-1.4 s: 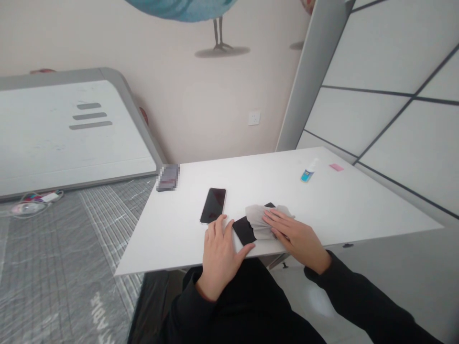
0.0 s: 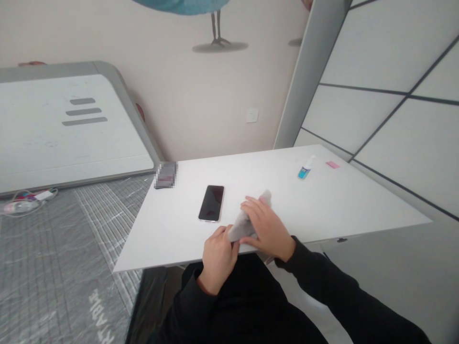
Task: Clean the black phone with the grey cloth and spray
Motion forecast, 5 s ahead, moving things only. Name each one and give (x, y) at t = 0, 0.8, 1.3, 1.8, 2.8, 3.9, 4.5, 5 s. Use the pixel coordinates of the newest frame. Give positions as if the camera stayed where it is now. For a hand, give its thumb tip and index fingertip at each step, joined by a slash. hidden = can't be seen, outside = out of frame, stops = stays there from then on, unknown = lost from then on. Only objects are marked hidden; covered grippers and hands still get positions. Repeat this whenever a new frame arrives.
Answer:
black phone: (250, 222) (250, 216) (247, 218) (249, 216) (242, 211) (255, 214) (250, 209) (250, 210)
grey cloth: (248, 218) (253, 210) (238, 227) (238, 227) (244, 208) (247, 212) (245, 203) (244, 201)
left hand: (236, 235)/(235, 235) (237, 234)/(233, 235) (233, 238)/(234, 238) (236, 236)/(234, 235) (234, 229)/(232, 229) (251, 220)/(254, 216) (248, 224)/(249, 226) (248, 225)/(250, 218)
right hand: (237, 244)/(237, 209) (237, 231)/(242, 203) (231, 261)/(230, 217) (233, 255)/(231, 215) (239, 209)/(235, 203) (242, 206)/(237, 207) (240, 193)/(249, 203) (239, 196)/(244, 194)

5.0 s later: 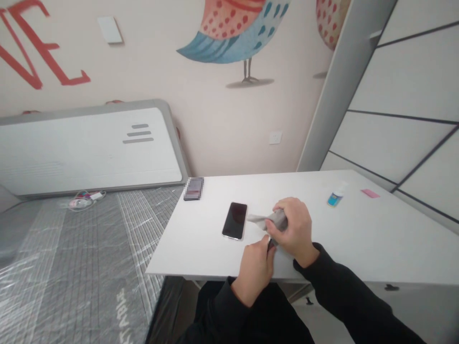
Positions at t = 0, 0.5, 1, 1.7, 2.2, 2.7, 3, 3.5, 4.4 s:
grey cloth: (273, 222) (272, 217) (267, 216) (266, 218) (260, 213) (277, 227) (267, 237) (289, 224) (286, 230)
left hand: (273, 247)/(275, 240) (271, 249)/(273, 244) (270, 246)/(273, 235) (269, 244)/(272, 245) (269, 243)/(272, 241) (271, 244)/(275, 239) (268, 246)/(273, 251) (271, 245)/(278, 240) (268, 247)/(272, 245)
right hand: (268, 216)/(272, 214) (259, 209)/(273, 219) (265, 211)/(271, 216) (264, 205)/(268, 217) (263, 206)/(267, 217) (283, 219)/(273, 221) (269, 222)/(279, 234) (298, 212)/(292, 222) (268, 248)/(261, 230)

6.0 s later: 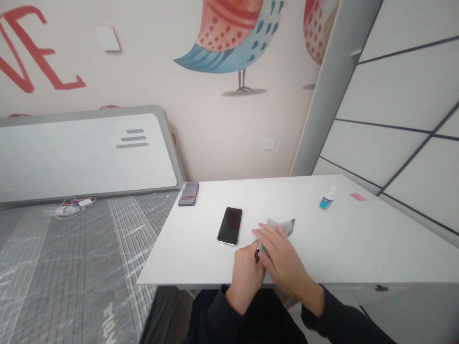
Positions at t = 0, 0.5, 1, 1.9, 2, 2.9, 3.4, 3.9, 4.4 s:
grey cloth: (275, 233) (278, 230) (283, 225) (282, 227) (280, 229) (275, 228) (272, 231) (283, 223) (267, 238)
right hand: (265, 243)/(257, 227) (266, 230)/(262, 234) (266, 224)/(266, 235) (270, 226)/(271, 237) (267, 226)/(267, 238) (264, 231)/(260, 232) (260, 241)/(251, 230) (266, 239)/(258, 226) (258, 261)/(252, 232)

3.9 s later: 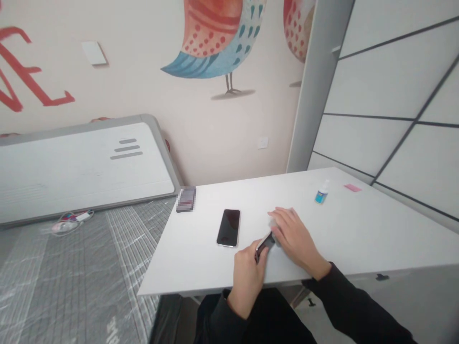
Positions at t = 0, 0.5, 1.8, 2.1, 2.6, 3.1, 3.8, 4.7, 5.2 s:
black phone: (272, 239) (271, 243) (275, 245) (271, 240) (268, 242) (256, 233) (263, 234) (262, 237) (262, 239)
grey cloth: (279, 226) (265, 242) (269, 244) (266, 236) (279, 221) (265, 243) (261, 227) (259, 231) (261, 235)
left hand: (262, 253)/(267, 250) (264, 256)/(268, 254) (269, 261)/(270, 259) (261, 254)/(267, 255) (262, 248)/(268, 244) (261, 232)/(261, 231) (262, 238)/(268, 242) (260, 242)/(266, 244) (262, 244)/(267, 248)
right hand: (264, 244)/(255, 231) (257, 267)/(250, 237) (262, 254)/(251, 241) (260, 242)/(249, 235) (270, 229)/(259, 231) (274, 226)/(260, 230) (257, 229)/(255, 233) (250, 239)/(244, 236) (251, 231)/(246, 228)

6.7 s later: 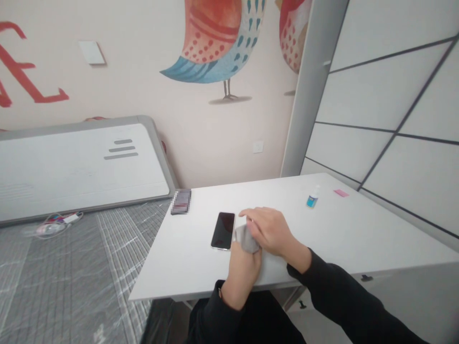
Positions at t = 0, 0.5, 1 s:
grey cloth: (248, 237) (247, 247) (250, 240)
right hand: (245, 226)/(238, 230) (242, 235)/(240, 237) (252, 217)/(247, 227)

